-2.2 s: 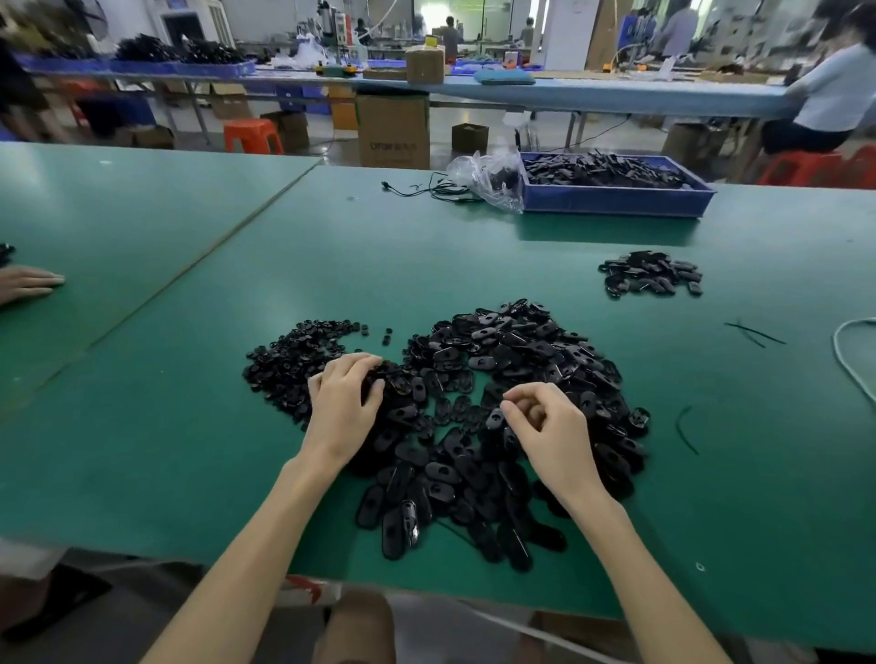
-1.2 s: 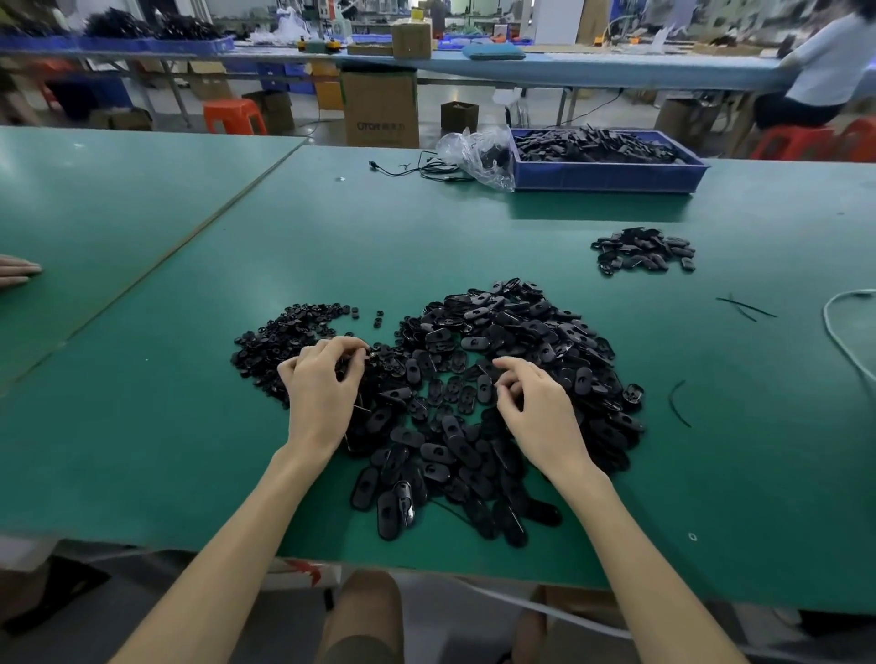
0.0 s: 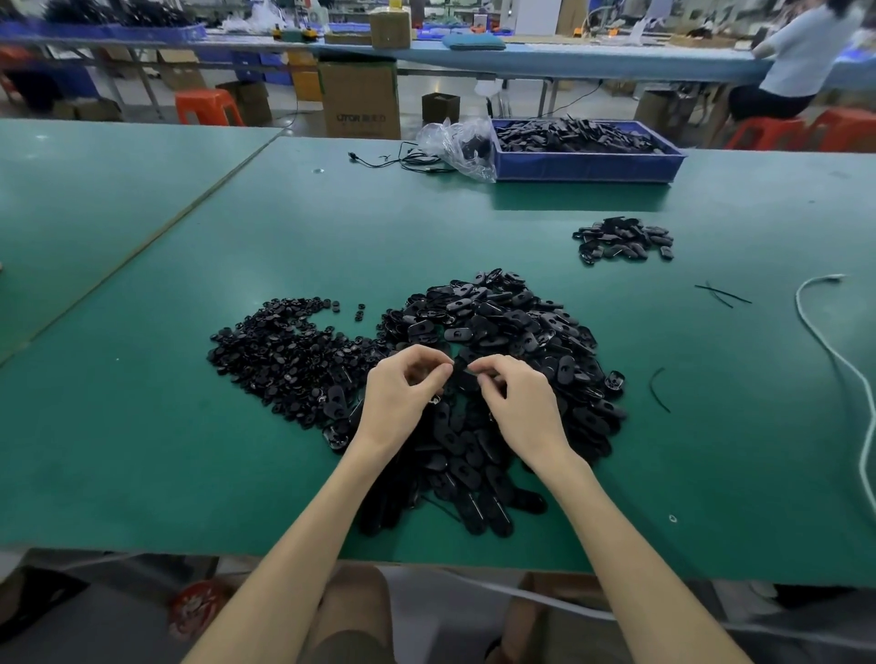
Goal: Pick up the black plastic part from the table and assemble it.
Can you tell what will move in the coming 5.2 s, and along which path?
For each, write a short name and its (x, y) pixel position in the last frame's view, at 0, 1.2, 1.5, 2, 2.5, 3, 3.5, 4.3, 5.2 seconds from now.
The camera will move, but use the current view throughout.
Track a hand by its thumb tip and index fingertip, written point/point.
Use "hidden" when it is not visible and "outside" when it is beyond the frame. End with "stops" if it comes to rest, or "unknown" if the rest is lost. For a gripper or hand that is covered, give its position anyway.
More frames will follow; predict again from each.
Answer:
black oval plastic shell: hidden (499, 328) (476, 341) (494, 345) (467, 355) (463, 358) (461, 361) (459, 368) (454, 355)
right hand: (484, 374)/(470, 367) (511, 338)/(508, 325) (492, 351)/(484, 342) (491, 366)/(493, 343) (485, 370)/(472, 353) (476, 367)/(471, 365) (469, 367)/(468, 369) (459, 379)/(456, 362) (466, 374)/(461, 358)

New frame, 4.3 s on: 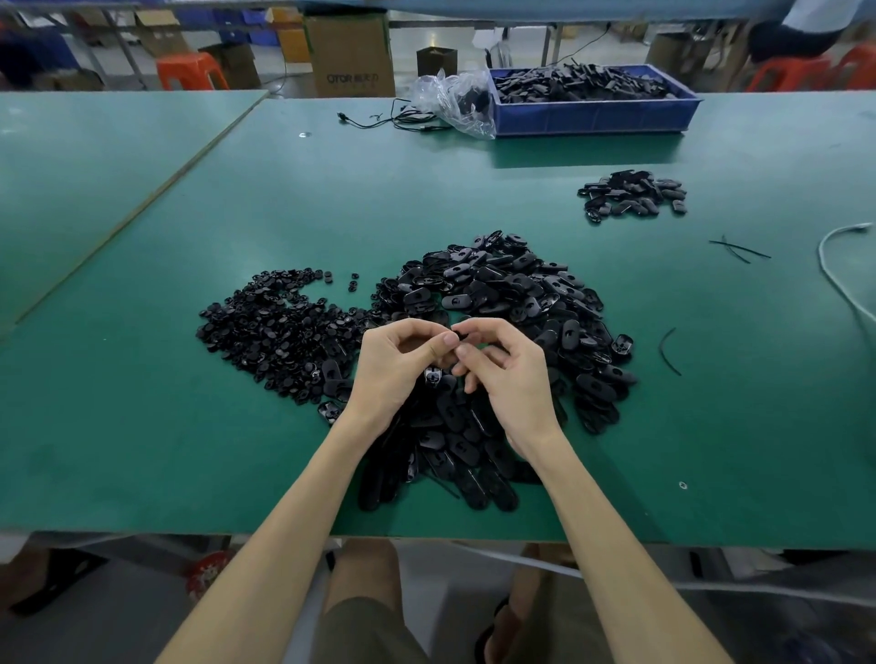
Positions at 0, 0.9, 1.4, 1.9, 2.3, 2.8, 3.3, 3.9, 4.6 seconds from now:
left hand: (451, 338)/(450, 338) (445, 339)/(439, 321) (440, 340)/(444, 325) (441, 334)/(444, 318) (452, 341)/(455, 323) (457, 345)/(458, 328) (451, 348)/(454, 333) (451, 346)/(450, 337) (454, 352)/(452, 341)

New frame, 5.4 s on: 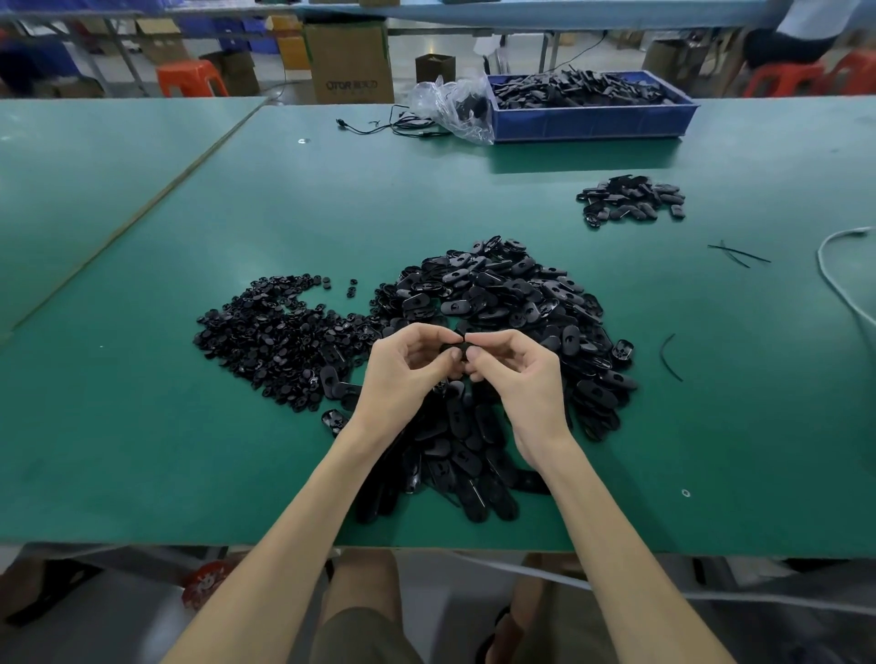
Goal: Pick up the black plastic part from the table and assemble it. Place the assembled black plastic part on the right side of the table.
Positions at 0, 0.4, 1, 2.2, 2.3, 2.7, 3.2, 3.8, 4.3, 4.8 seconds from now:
black oval plastic shell: (458, 348) (462, 340) (474, 257) (688, 355) stops
small black plastic insert: hidden hidden hidden hidden hidden hidden hidden hidden (375, 318) (450, 315)
left hand: (456, 355)/(456, 343) (451, 347)/(455, 334) (465, 271)/(466, 265) (553, 282)/(585, 272) (475, 289)/(510, 278) (409, 332)/(404, 319) (456, 342)/(448, 336) (341, 325)/(345, 328) (369, 318)/(375, 314) (447, 327)/(445, 311)

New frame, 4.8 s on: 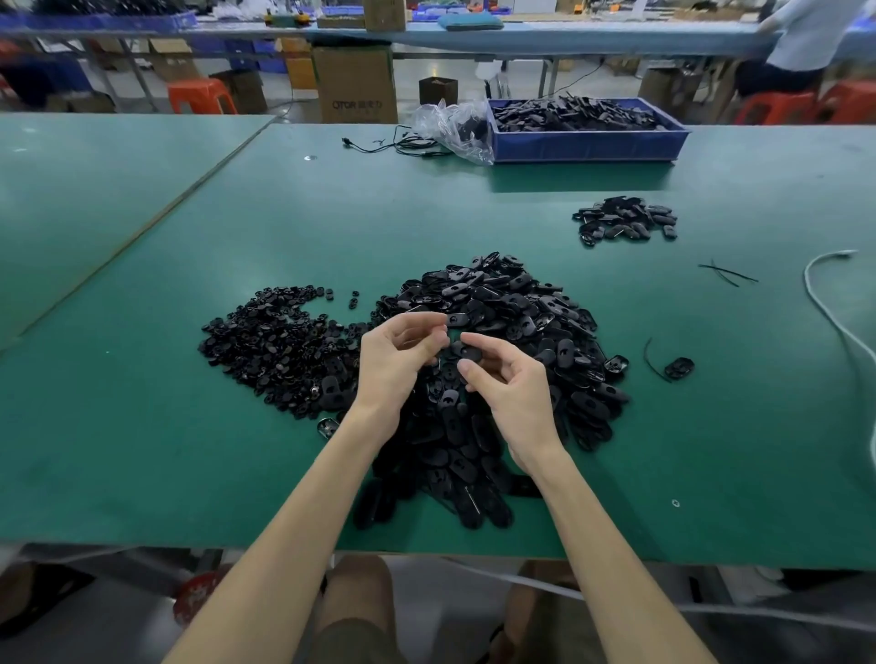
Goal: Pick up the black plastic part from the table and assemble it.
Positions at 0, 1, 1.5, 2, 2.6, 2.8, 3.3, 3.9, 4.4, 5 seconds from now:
small black plastic insert: (449, 324) (455, 343) hidden hidden hidden hidden hidden hidden hidden hidden
left hand: (445, 336)/(444, 321) (451, 353)/(451, 340) (456, 356)/(451, 345) (459, 355)/(448, 339) (457, 351)/(450, 350) (459, 351)/(454, 353) (452, 347)/(454, 340) (451, 358)/(457, 343) (456, 360)/(463, 341) (447, 367)/(459, 355)
right hand: (461, 364)/(463, 336) (460, 366)/(459, 334) (466, 362)/(458, 329) (465, 363)/(455, 337) (460, 362)/(466, 347) (465, 358)/(466, 343) (458, 362)/(463, 357) (465, 358)/(469, 344) (473, 356)/(475, 346) (459, 369)/(466, 355)

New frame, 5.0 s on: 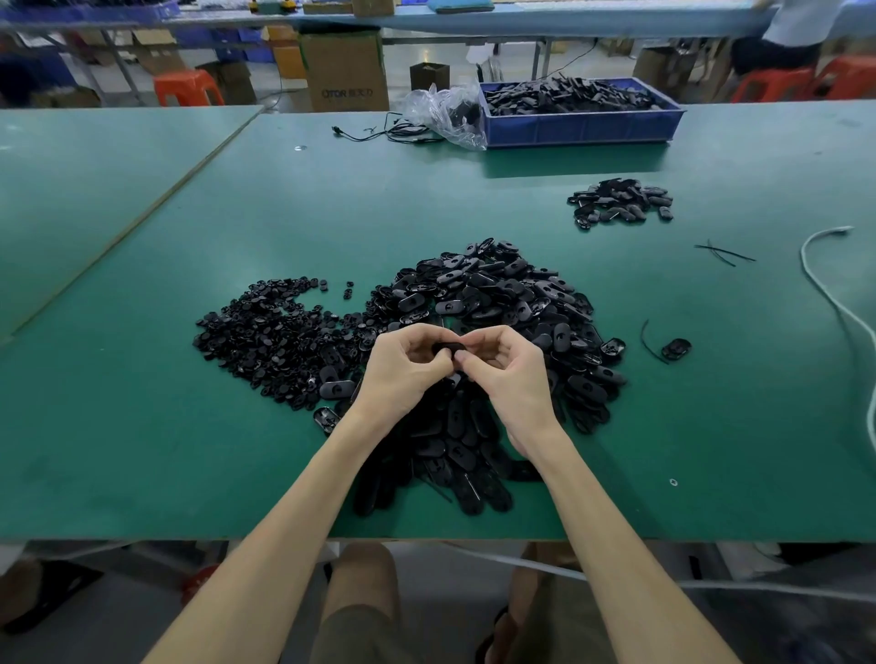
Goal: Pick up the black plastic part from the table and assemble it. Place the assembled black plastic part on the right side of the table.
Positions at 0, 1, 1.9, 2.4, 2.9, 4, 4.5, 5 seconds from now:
black oval plastic shell: (449, 348) (457, 343) (641, 325) (664, 336) (648, 343) stops
left hand: (444, 356)/(455, 343) (451, 350)/(455, 336) (622, 321)/(625, 314) (645, 345)/(644, 312) (457, 302)/(480, 289) (355, 331)/(354, 339) (350, 315)/(355, 324) (377, 327)/(374, 313)

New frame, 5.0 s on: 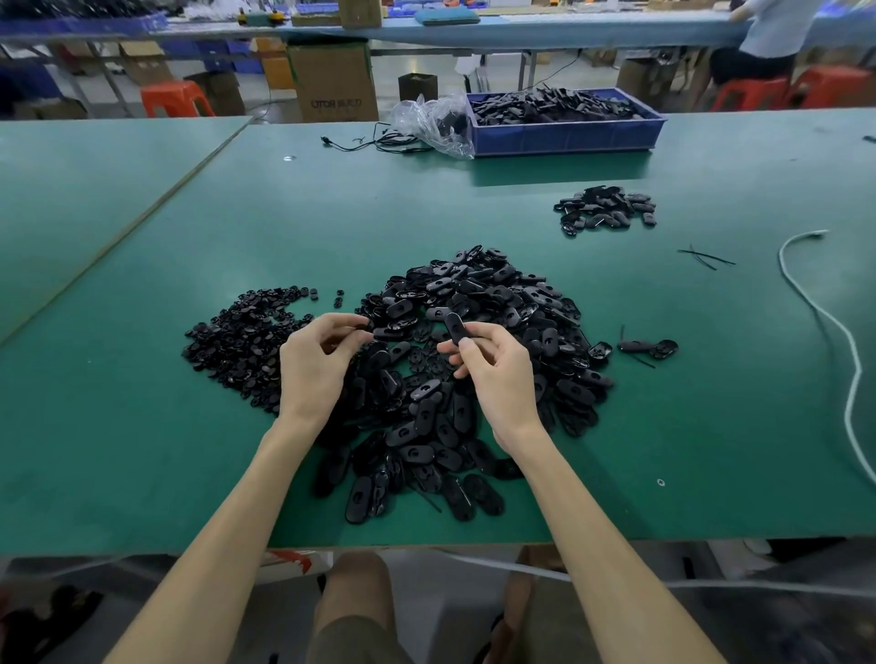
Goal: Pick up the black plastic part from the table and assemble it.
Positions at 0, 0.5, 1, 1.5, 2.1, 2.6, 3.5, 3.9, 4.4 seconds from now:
black oval plastic shell: (456, 329) (457, 330) (454, 329) (445, 333) (441, 333) (438, 332) (430, 334) (435, 332) (445, 341)
small black plastic insert: (372, 329) (435, 325) hidden hidden hidden hidden hidden hidden hidden
left hand: (368, 335)/(365, 321) (430, 335)/(426, 321) (445, 344)/(445, 327) (437, 341)/(431, 329) (438, 343)/(430, 338) (440, 343)/(424, 336) (443, 342)/(429, 344) (438, 336)/(435, 345) (445, 346)/(449, 347)
right hand: (467, 343)/(461, 332) (463, 341)/(458, 332) (454, 346)/(457, 337) (452, 346)/(450, 345) (450, 349)/(448, 352) (450, 347)/(446, 352) (448, 347)/(443, 342) (446, 342)/(447, 348) (458, 337)/(452, 339)

